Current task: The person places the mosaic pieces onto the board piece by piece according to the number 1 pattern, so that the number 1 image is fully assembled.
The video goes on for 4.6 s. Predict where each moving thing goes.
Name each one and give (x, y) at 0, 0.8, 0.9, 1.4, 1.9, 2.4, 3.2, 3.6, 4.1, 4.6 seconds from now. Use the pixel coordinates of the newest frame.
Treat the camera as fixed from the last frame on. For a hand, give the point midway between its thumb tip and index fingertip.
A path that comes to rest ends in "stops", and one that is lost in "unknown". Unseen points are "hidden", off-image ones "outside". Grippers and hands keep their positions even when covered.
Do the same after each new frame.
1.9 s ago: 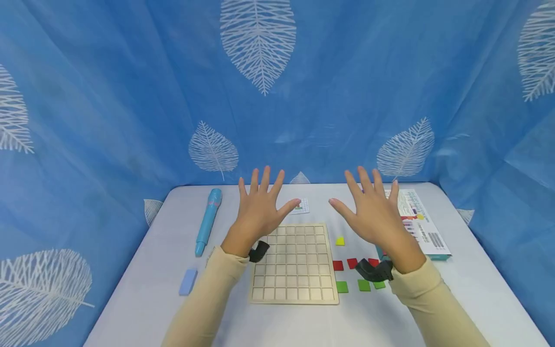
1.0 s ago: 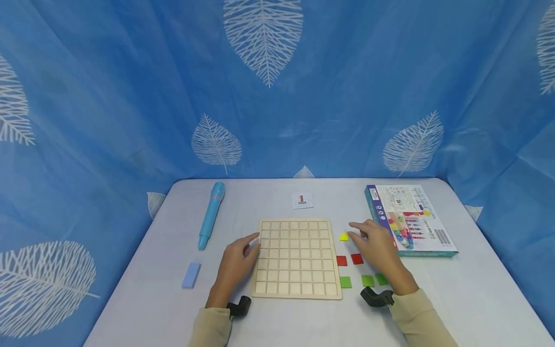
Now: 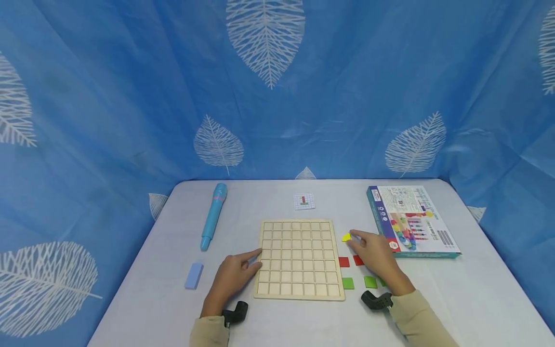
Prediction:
yellow triangle tile: (347, 238) (346, 238) (346, 238) (345, 238) (341, 236) (325, 232) (298, 232) (289, 232) stops
right hand: (352, 239) (351, 240) (351, 240) (350, 240) (344, 239) (328, 235) (301, 234) (291, 233) stops

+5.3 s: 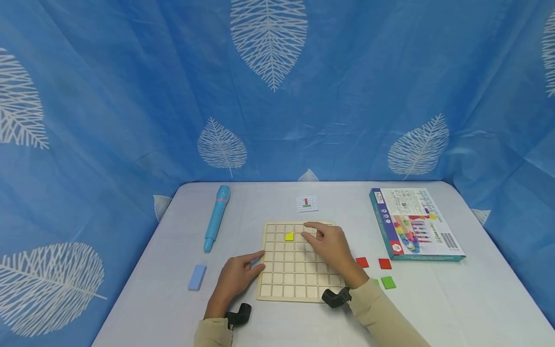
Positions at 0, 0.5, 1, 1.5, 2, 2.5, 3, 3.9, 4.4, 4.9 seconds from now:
red square tile: (347, 264) (347, 264) (347, 264) (347, 264) (346, 265) (346, 264) (348, 263) (346, 254) (330, 242) (316, 237)
right hand: (304, 230) (346, 243) (353, 262) (352, 266) (352, 266) (352, 265) (354, 264) (352, 256) (335, 244) (320, 238)

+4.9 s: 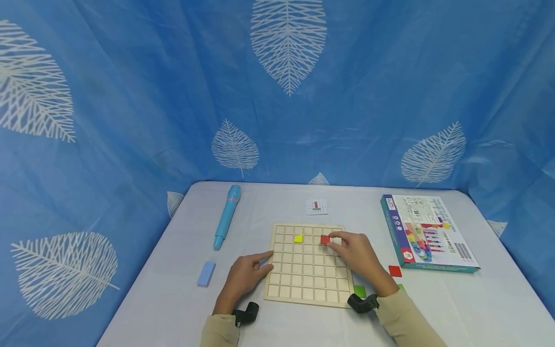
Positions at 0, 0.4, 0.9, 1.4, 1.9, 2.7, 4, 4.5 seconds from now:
red square tile: (325, 240) (318, 240) (310, 238) stops
right hand: (330, 242) (323, 241) (315, 240) (312, 240) (312, 240) (326, 235) (379, 265) (375, 271)

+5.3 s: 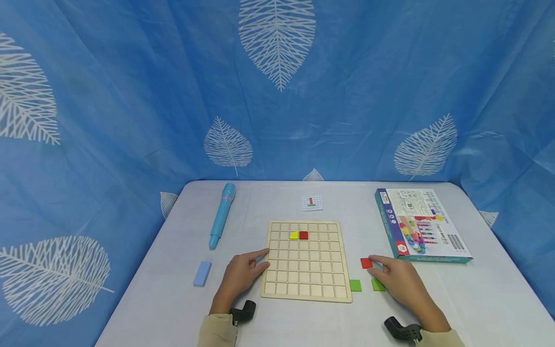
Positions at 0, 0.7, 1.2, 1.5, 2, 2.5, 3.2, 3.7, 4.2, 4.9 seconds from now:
red square tile: (366, 263) (365, 264) (364, 261) (363, 256) (348, 244) (328, 239) (306, 242) stops
right hand: (372, 266) (370, 267) (369, 265) (367, 258) (353, 246) (332, 242) (309, 244) (307, 246) (311, 245) (346, 246)

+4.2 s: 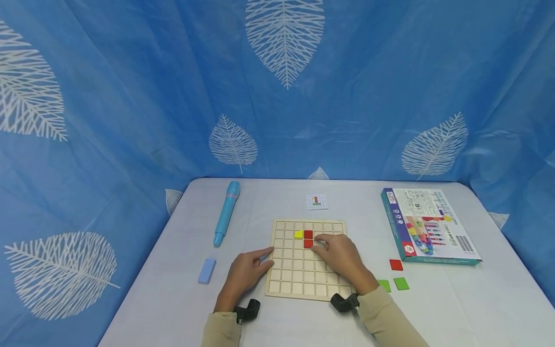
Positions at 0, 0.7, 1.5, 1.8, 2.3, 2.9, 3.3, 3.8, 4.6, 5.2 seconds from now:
red square tile: (396, 265) (396, 265) (396, 265) (397, 264) (396, 264) (396, 266) (396, 267) (392, 264) (366, 251) (333, 254)
right hand: (315, 245) (351, 246) (393, 264) (398, 266) (399, 268) (398, 270) (397, 272) (393, 267) (366, 254) (332, 257)

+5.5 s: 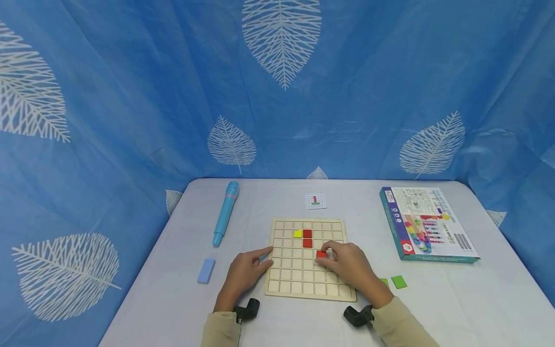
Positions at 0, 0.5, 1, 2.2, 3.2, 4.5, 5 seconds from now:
red square tile: (322, 254) (310, 252) stops
right hand: (321, 259) (309, 256) (307, 256) (308, 255) (364, 263) (366, 286) (366, 287)

